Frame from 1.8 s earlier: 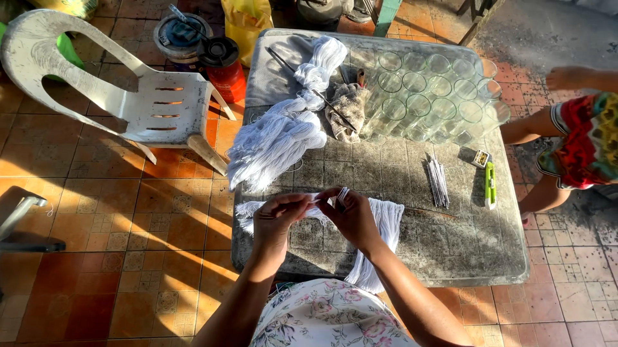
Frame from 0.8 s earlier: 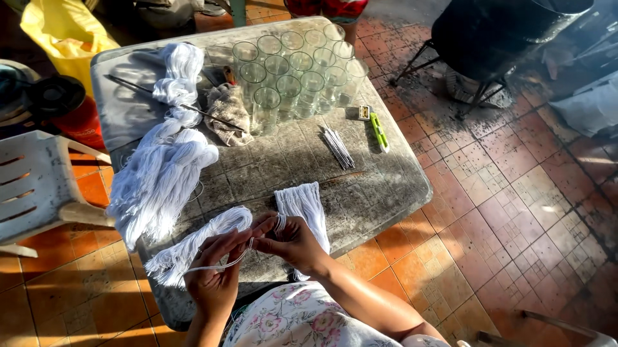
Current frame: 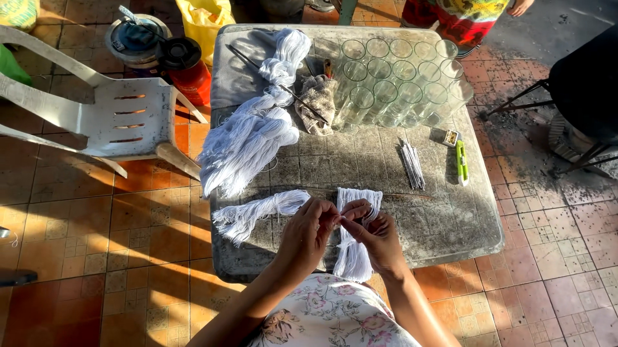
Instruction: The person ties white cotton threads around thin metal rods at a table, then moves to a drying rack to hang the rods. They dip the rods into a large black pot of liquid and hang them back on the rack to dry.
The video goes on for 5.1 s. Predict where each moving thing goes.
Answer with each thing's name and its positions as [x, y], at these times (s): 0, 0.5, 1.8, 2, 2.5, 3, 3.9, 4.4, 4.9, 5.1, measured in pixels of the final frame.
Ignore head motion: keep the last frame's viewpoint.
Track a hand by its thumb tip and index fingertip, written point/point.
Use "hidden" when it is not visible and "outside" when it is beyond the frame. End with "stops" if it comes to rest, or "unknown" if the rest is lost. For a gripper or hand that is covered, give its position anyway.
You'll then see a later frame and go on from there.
white cotton thread strand: [350, 218] [347, 214] [334, 220] [338, 217] [341, 211] [339, 215] [342, 210] [343, 207] [326, 211] [328, 211]
left hand: [336, 215]/[335, 219] [332, 222]/[334, 222] [316, 206]/[317, 211] [309, 202]/[311, 207] [324, 205]/[324, 209] [323, 208]/[322, 210] [328, 213]/[326, 214] [327, 211]/[327, 212] [314, 207]/[316, 208] [318, 211]/[320, 212]
right hand: [339, 219]/[343, 221] [340, 215]/[342, 218] [343, 212]/[331, 219] [333, 217]/[332, 227] [320, 218]/[322, 220] [324, 218]/[324, 222] [332, 213]/[335, 218] [342, 206]/[345, 209] [334, 213]/[330, 213] [332, 210]/[328, 209]

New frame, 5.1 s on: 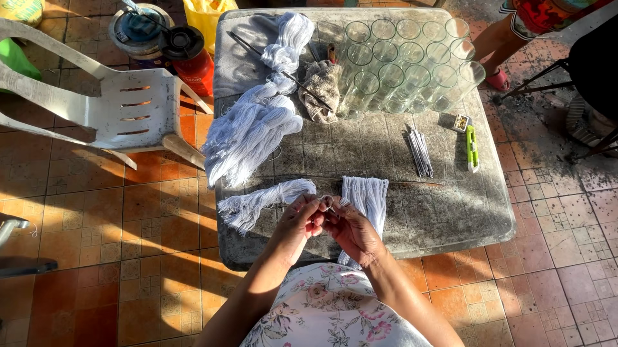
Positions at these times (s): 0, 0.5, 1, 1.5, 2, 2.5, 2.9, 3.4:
white cotton thread strand: [328, 203] [335, 212] [344, 207] [353, 224] [396, 244] [432, 250] [433, 226] [426, 222]
thin rod strung with white threads: [365, 195] [365, 195] [365, 195] [365, 195] [365, 195] [362, 211] [345, 222] [340, 225]
left hand: [318, 204]/[320, 205] [318, 207]/[321, 197] [333, 218]/[331, 221] [345, 231]/[348, 238] [360, 216]/[357, 218] [331, 195]/[333, 190] [307, 213]/[296, 208] [301, 215]/[289, 213]
right hand: [333, 203]/[328, 202] [335, 194]/[332, 201] [356, 182]/[339, 178] [367, 212]/[356, 219] [429, 249]/[420, 259] [442, 240]/[430, 240] [442, 225]/[435, 220] [437, 222]/[427, 217]

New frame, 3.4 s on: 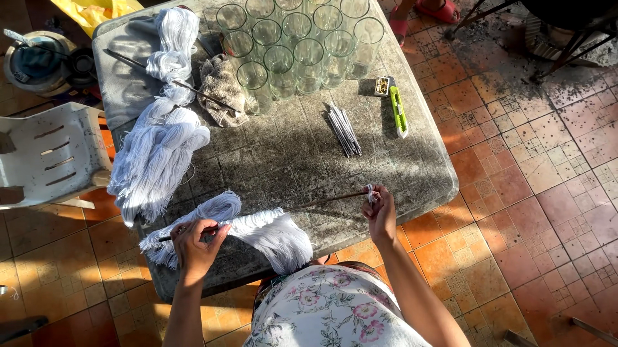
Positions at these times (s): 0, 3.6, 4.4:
thin rod strung with white threads: [267, 227] [335, 188] [335, 188]
left hand: [229, 225]/[216, 226] [225, 145]/[225, 144] [359, 117]/[361, 100]
right hand: [381, 191]/[371, 189] [398, 3]/outside [390, 2]/outside

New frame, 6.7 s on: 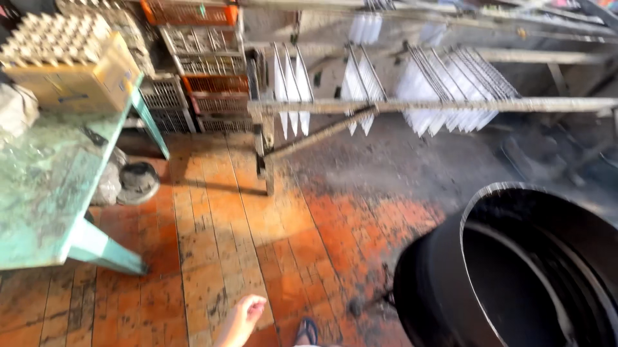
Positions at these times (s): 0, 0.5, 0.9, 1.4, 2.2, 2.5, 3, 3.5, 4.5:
rod of thick white candles: [282, 89] [282, 89] [282, 89] [313, 107] [319, 94] [326, 44] [336, 15] [365, 6] outside
left hand: [260, 304]/[264, 300] [295, 216]/[297, 215] [309, 153]/[309, 154] [302, 136]/[299, 137] [306, 127]/[305, 128] [305, 73]/[306, 76] [321, 13]/[315, 16] outside outside

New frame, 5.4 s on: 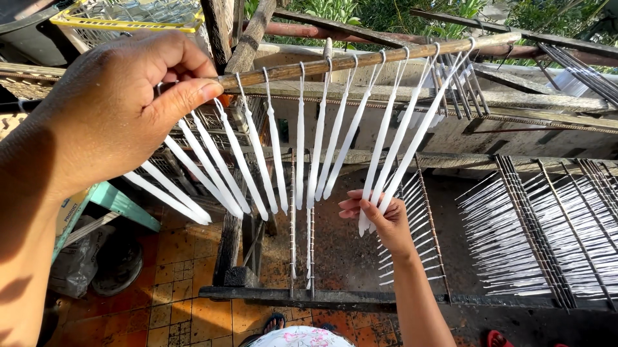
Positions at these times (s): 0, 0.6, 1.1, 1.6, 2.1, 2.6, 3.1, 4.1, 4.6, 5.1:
rod of thick white candles: [282, 127] [289, 134] [249, 166] [230, 174] [253, 179] [273, 208] [274, 205] [279, 196] stops
rod of thin wax-coated wicks: [406, 224] [406, 224] [406, 224] [406, 224] [406, 224] [406, 224] [406, 224] [378, 219] [393, 195] [459, 204]
left hand: [210, 89]/[202, 90] [219, 97]/[210, 95] [210, 159]/[209, 166] [221, 166]/[220, 176] [250, 193]/[254, 200] [269, 208]/[272, 213] [278, 210]/[276, 211] [394, 220]/[387, 220] [409, 196]/[405, 195] [524, 209]/[516, 203]
right hand: [362, 203]/[349, 195] [362, 222]/[350, 207] [356, 253]/[348, 251] [349, 265]/[343, 262] [349, 267]/[342, 265] [352, 266]/[345, 264] [353, 263]/[347, 261] [416, 309]/[418, 304] [445, 340]/[447, 335] outside

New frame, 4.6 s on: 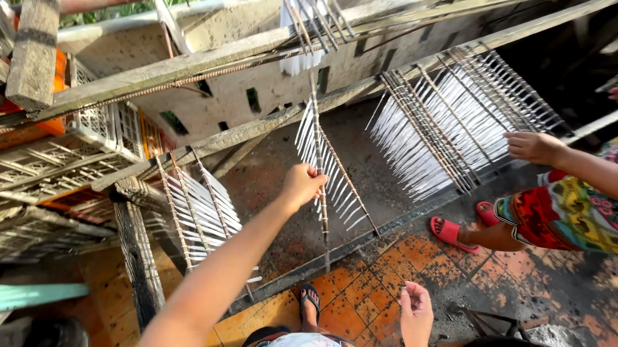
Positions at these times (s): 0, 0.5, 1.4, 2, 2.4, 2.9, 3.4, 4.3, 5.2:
rod of thin wax-coated wicks: [316, 169] [372, 177] outside outside outside outside outside outside outside
left hand: [326, 180]/[321, 181] [426, 222]/[416, 214] outside outside outside outside outside outside outside
right hand: [406, 291]/[407, 284] outside outside outside outside outside outside outside outside

